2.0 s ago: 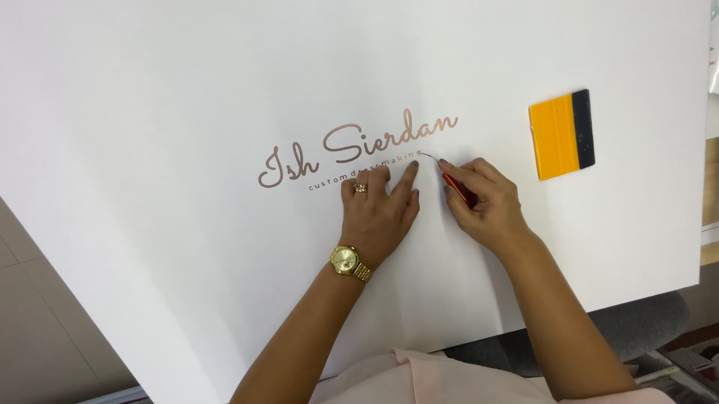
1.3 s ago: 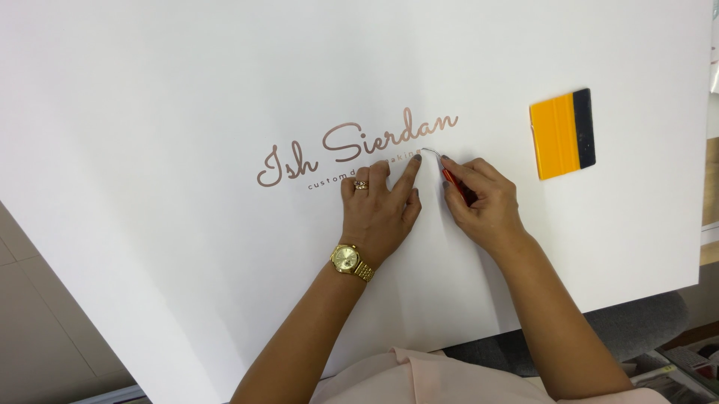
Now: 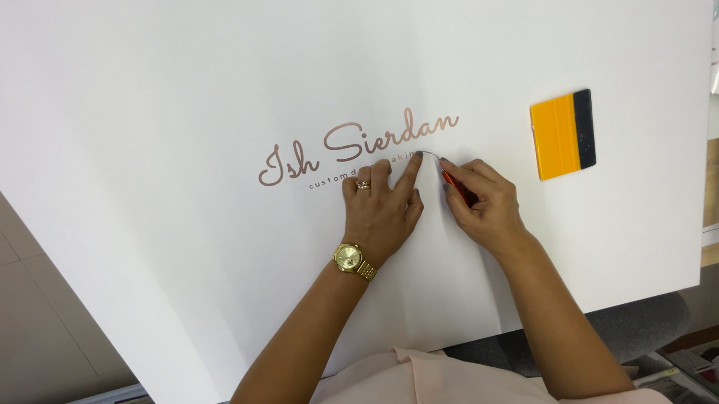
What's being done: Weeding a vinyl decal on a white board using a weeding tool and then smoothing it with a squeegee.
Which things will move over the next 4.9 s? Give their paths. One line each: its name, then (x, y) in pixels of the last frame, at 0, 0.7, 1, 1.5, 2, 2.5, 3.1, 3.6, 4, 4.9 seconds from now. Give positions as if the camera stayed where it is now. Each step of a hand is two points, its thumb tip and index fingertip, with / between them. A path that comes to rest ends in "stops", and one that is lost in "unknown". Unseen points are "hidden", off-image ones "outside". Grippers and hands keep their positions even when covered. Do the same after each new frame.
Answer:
red-handled weeding hook: (456, 185) (466, 174) stops
left hand: (411, 190)/(418, 154) (412, 197)/(415, 167) (411, 198)/(414, 168) (415, 197)/(417, 168) (419, 207)/(415, 165) stops

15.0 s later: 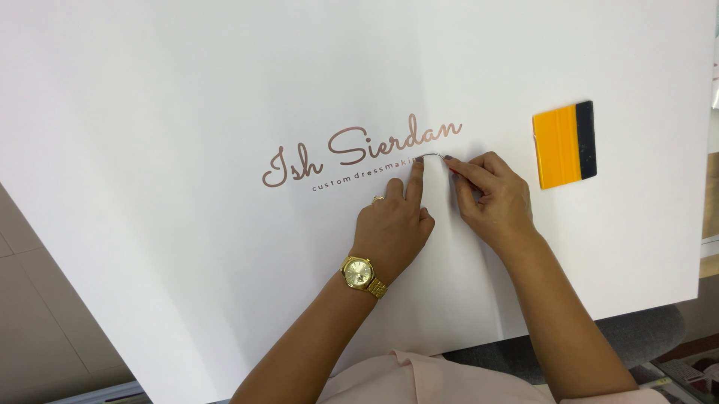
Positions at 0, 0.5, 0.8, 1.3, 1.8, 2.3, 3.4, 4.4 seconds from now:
left hand: (418, 213)/(414, 164) (418, 214)/(414, 165) (418, 213)/(414, 164) (419, 214)/(412, 165) (419, 213)/(412, 162) (418, 213)/(401, 154) (420, 214)/(418, 166) (420, 214)/(416, 167)

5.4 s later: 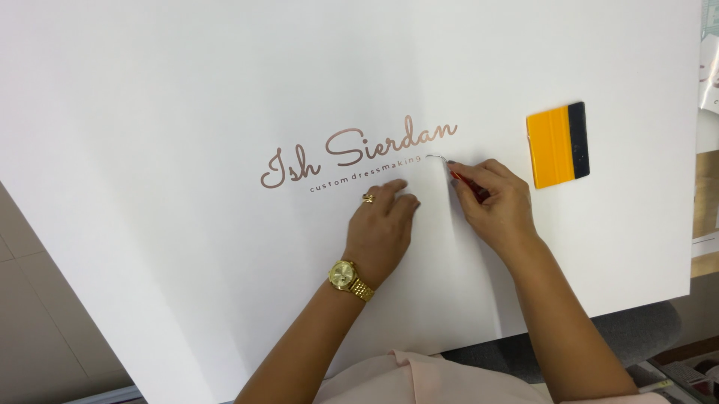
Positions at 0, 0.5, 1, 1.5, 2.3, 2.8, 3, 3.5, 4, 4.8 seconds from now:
red-handled weeding hook: (465, 182) (459, 182) (458, 183) (459, 183) (461, 186) (455, 198) (455, 199) (452, 203) (458, 183) (454, 184)
small vinyl letter g: (418, 159) (418, 159) hidden hidden (407, 172) (408, 179) (408, 180) (407, 183) (422, 160) (419, 161)
left hand: (413, 203)/(409, 203) (432, 219)/(416, 217) (434, 220)/(419, 207) (436, 225)/(419, 221) (402, 196)/(382, 206) (402, 186)/(389, 214) (402, 188)/(391, 214) (406, 186)/(391, 209) (419, 208)/(408, 220) (437, 220)/(420, 223)
right hand: (461, 181)/(451, 167) (455, 182)/(444, 166) (453, 183)/(443, 169) (454, 182)/(444, 168) (456, 190)/(451, 171) (447, 198)/(437, 185) (448, 200)/(438, 188) (443, 206)/(433, 190) (455, 187)/(446, 169) (452, 186)/(442, 170)

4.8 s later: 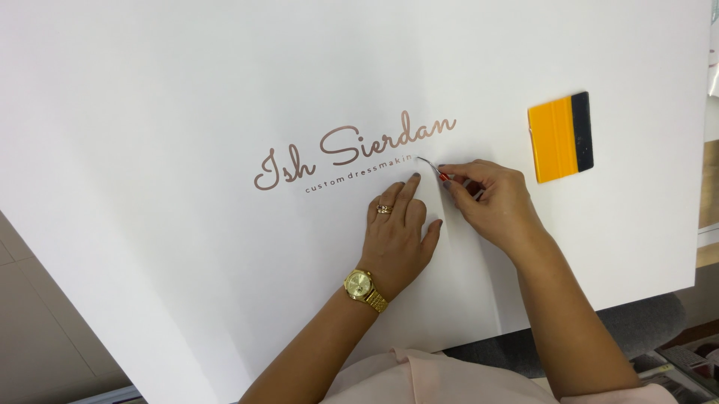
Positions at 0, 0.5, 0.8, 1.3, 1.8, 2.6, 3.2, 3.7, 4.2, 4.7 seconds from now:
red-handled weeding hook: (454, 182) (458, 189) (475, 209) (504, 151) (498, 137) (481, 183) (432, 105) (390, 127) (394, 144) (393, 149)
small vinyl letter g: (417, 158) (418, 158) (461, 105) (461, 105) (461, 105) (439, 153) (429, 159) (417, 161) stops
left hand: (436, 219)/(419, 223) (397, 186)/(387, 206) (406, 197)/(389, 209) (398, 211)/(388, 222) (408, 217)/(401, 227) (396, 223)/(389, 235) (433, 236)/(420, 231) (433, 239)/(419, 225) (431, 238)/(421, 220) (430, 236)/(423, 214)
right hand: (451, 184)/(441, 168) (463, 199)/(451, 175) (483, 207)/(458, 196) (513, 166)/(512, 138) (509, 145)/(500, 137) (493, 192)/(479, 171) (445, 99)/(429, 120) (401, 123)/(394, 130) (387, 125)/(390, 130) (381, 132)/(386, 130)

